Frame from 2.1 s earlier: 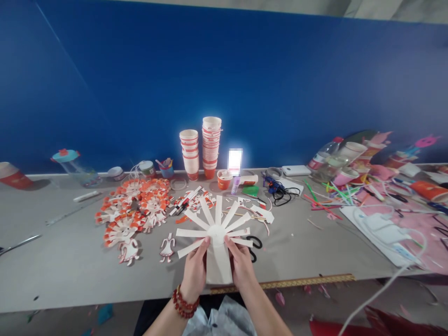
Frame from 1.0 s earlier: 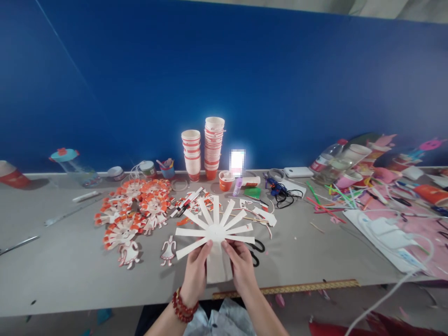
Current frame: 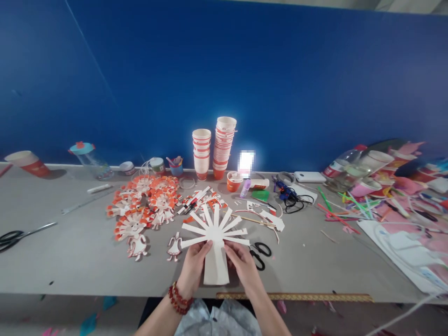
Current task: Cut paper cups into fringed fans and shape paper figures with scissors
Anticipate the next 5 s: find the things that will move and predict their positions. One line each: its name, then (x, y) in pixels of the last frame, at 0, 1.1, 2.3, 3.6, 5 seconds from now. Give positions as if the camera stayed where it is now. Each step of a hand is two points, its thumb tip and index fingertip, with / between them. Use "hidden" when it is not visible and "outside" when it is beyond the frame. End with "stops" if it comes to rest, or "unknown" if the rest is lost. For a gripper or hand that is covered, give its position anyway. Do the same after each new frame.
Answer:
white fringed paper cup fan: (216, 236) (209, 245) (206, 246) (209, 240) (229, 248)
black-handled scissors: (256, 252) (256, 252) (256, 252) (265, 251) (261, 227)
left hand: (214, 240)/(220, 237) (223, 253)/(227, 233) (227, 252)/(229, 230) (237, 239)/(236, 236) (240, 232)/(241, 230)
right hand: (225, 246)/(221, 243) (238, 258)/(234, 258) (232, 248)/(232, 232) (277, 262)/(275, 262) (244, 230)/(253, 226)

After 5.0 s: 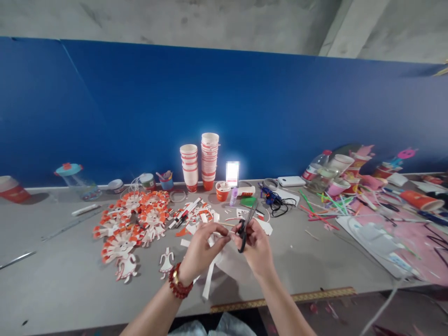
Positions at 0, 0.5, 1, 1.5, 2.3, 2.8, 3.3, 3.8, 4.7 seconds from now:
white fringed paper cup fan: (217, 254) (212, 257) (211, 261) (210, 270) (208, 272) (209, 271) (210, 273) (211, 272) (208, 275)
black-handled scissors: (245, 230) (243, 262) (243, 265) (244, 266) (244, 267) (245, 267) (243, 264) (250, 243) hidden
left hand: (227, 237)/(228, 236) (225, 237)/(224, 239) (228, 241)/(226, 244) (227, 241)/(226, 247) (228, 241)/(225, 247) (229, 240)/(226, 246) (232, 243)/(231, 248) (233, 243)/(232, 249) (222, 240)/(220, 240)
right hand: (230, 235)/(238, 230) (246, 276)/(249, 272) (248, 280)/(247, 277) (248, 280)/(251, 277) (247, 280)/(252, 279) (242, 275)/(253, 279) (249, 278)/(250, 277) (235, 254)/(244, 250) unknown

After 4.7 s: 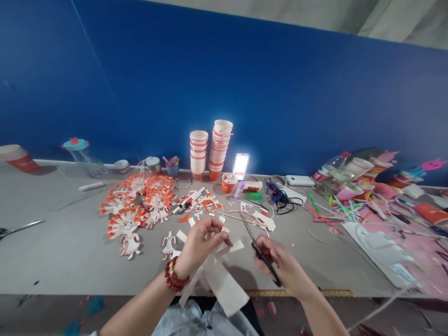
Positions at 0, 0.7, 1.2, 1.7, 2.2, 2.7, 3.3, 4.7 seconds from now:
white fringed paper cup fan: (211, 264) (215, 273) (209, 277) (209, 278) (210, 277) (208, 276) (220, 266) (218, 277)
black-handled scissors: hidden (252, 266) (251, 266) (253, 266) (254, 266) (254, 266) (256, 227) (259, 270)
left hand: (228, 232)/(225, 232) (237, 244)/(232, 241) (237, 247)/(232, 252) (239, 249)/(236, 255) (239, 248)/(237, 254) (238, 248)/(236, 253) (242, 255)/(243, 262) (240, 242)/(235, 233)

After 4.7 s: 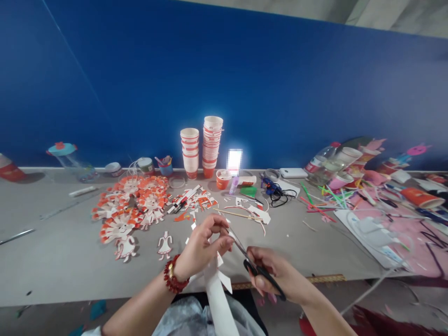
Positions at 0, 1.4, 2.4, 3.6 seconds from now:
white fringed paper cup fan: (211, 273) (201, 275) (212, 247) (205, 279)
black-handled scissors: (251, 262) (254, 254) (250, 222) (250, 260)
left hand: (233, 237)/(228, 228) (231, 238)/(232, 222) (229, 246)/(235, 239) (231, 233)/(225, 245)
right hand: (257, 284)/(259, 272) (254, 265)/(264, 264) (230, 228)/(240, 220) (256, 278)/(259, 268)

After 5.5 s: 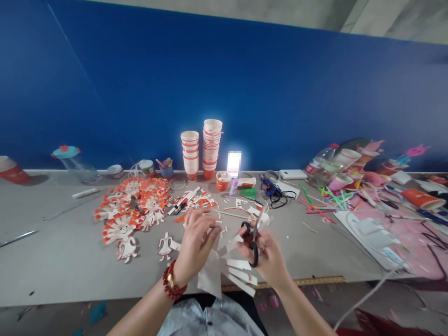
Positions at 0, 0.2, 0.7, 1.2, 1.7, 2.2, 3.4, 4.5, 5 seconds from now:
white fringed paper cup fan: (217, 264) (217, 264) (207, 273) (203, 277) (203, 276) (209, 271) (212, 268) (202, 276) (206, 270)
black-handled scissors: hidden (247, 254) (247, 259) (248, 260) (249, 260) (249, 230) (249, 260) (248, 259) (248, 227)
left hand: (217, 228)/(222, 231) (219, 230)/(224, 235) (227, 240)/(228, 249) (230, 238)/(231, 251) (228, 239)/(230, 251) (229, 238)/(230, 246) (227, 235)/(228, 243) (228, 240)/(227, 251) (230, 239)/(229, 245)

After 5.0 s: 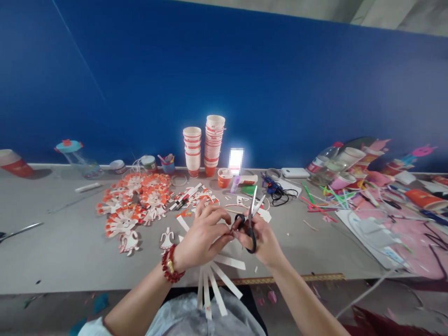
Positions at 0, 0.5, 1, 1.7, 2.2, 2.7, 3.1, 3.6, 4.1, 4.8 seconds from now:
white fringed paper cup fan: (207, 264) (213, 245) (215, 262) (208, 266) (205, 266) (208, 244) (211, 260) (210, 248) (214, 253) (210, 266)
black-handled scissors: (249, 223) (259, 225) (248, 253) (250, 251) (253, 234) (258, 224) (261, 231) (261, 232) (250, 256) (251, 257)
left hand: (232, 234)/(230, 240) (213, 218)/(216, 218) (226, 230)/(226, 237) (229, 232)/(226, 239) (229, 233)/(227, 240) (213, 220)/(211, 208) (218, 221)/(219, 216) (222, 224)/(223, 226) (230, 232)/(228, 235) (234, 238)/(230, 243)
right hand: (231, 233)/(237, 226) (238, 227)/(249, 221) (254, 267)/(248, 260) (252, 264)/(254, 260) (243, 243)/(255, 244) (237, 227)/(246, 222) (238, 234)/(248, 230) (240, 235)/(248, 230) (251, 271)/(252, 262) (252, 274)/(255, 267)

